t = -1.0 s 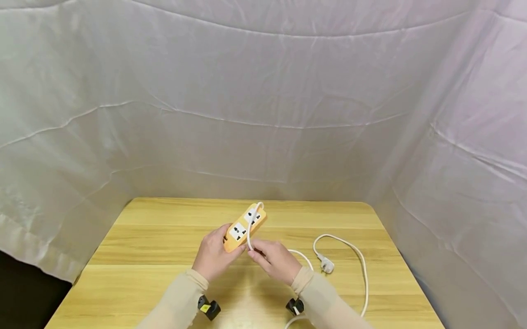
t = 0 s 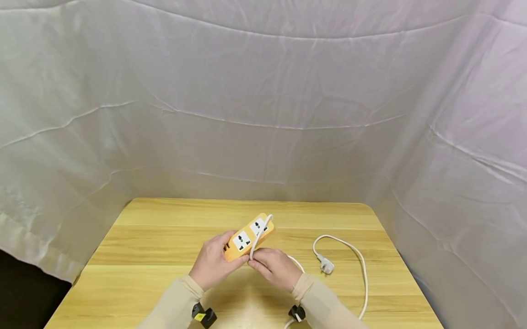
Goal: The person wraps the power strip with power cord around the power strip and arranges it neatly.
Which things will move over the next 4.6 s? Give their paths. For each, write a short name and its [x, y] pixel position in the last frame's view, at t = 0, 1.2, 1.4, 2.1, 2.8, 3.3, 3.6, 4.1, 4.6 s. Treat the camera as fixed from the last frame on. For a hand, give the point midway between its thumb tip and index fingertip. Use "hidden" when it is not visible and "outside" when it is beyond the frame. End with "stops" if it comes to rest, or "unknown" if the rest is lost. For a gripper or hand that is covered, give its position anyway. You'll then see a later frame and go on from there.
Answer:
orange power strip with white cord: [248, 237] [254, 260] [259, 272] [263, 285] [268, 301] [264, 296] [264, 289] [260, 278] [257, 275]
left hand: [247, 245] [252, 267] [255, 277] [255, 291] [259, 306] [257, 300] [255, 293] [252, 282] [248, 278]

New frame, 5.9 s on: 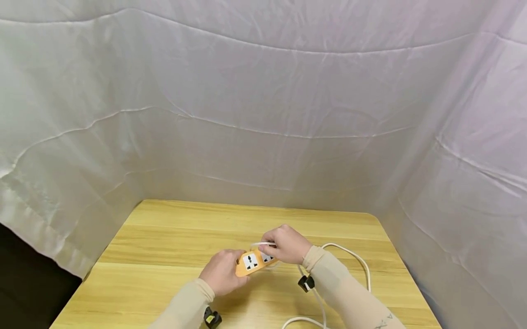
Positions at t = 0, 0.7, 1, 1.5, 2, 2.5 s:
orange power strip with white cord: [256, 260] [251, 249] [252, 247] [253, 243] stops
left hand: [249, 264] [248, 256] [248, 254] stops
right hand: [263, 250] [260, 248] [261, 250] [263, 254] [263, 258] [266, 266]

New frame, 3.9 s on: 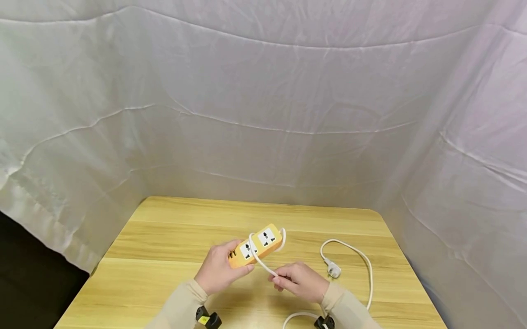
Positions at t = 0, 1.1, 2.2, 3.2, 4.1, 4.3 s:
orange power strip with white cord: hidden [263, 260] [270, 275] [273, 288] [274, 293] [273, 294]

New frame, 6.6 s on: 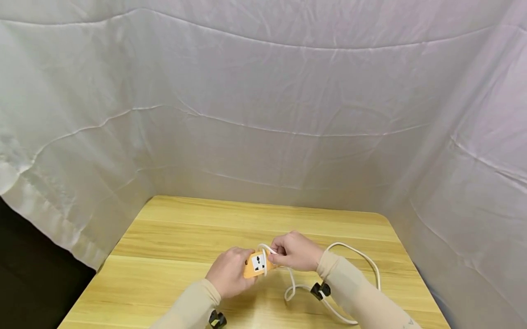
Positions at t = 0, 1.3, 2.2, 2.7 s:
orange power strip with white cord: [263, 262] [255, 245] [251, 243] [254, 247]
left hand: [257, 265] [250, 251] stops
right hand: [272, 259] [267, 272] [274, 286] [278, 292]

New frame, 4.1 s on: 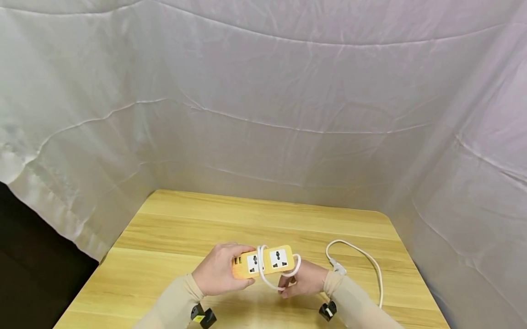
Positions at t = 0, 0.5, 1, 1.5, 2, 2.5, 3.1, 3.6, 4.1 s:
orange power strip with white cord: [263, 261] [266, 270] [269, 277] [274, 282] [278, 289] [279, 291] [277, 292] [276, 289] [274, 289]
left hand: [257, 266] [259, 273] [261, 281] [266, 284] [269, 290] [269, 292] [267, 292] stops
right hand: [281, 294] [283, 281] [290, 275] [289, 264] [282, 261] [281, 257] [280, 252] [280, 249] [280, 242]

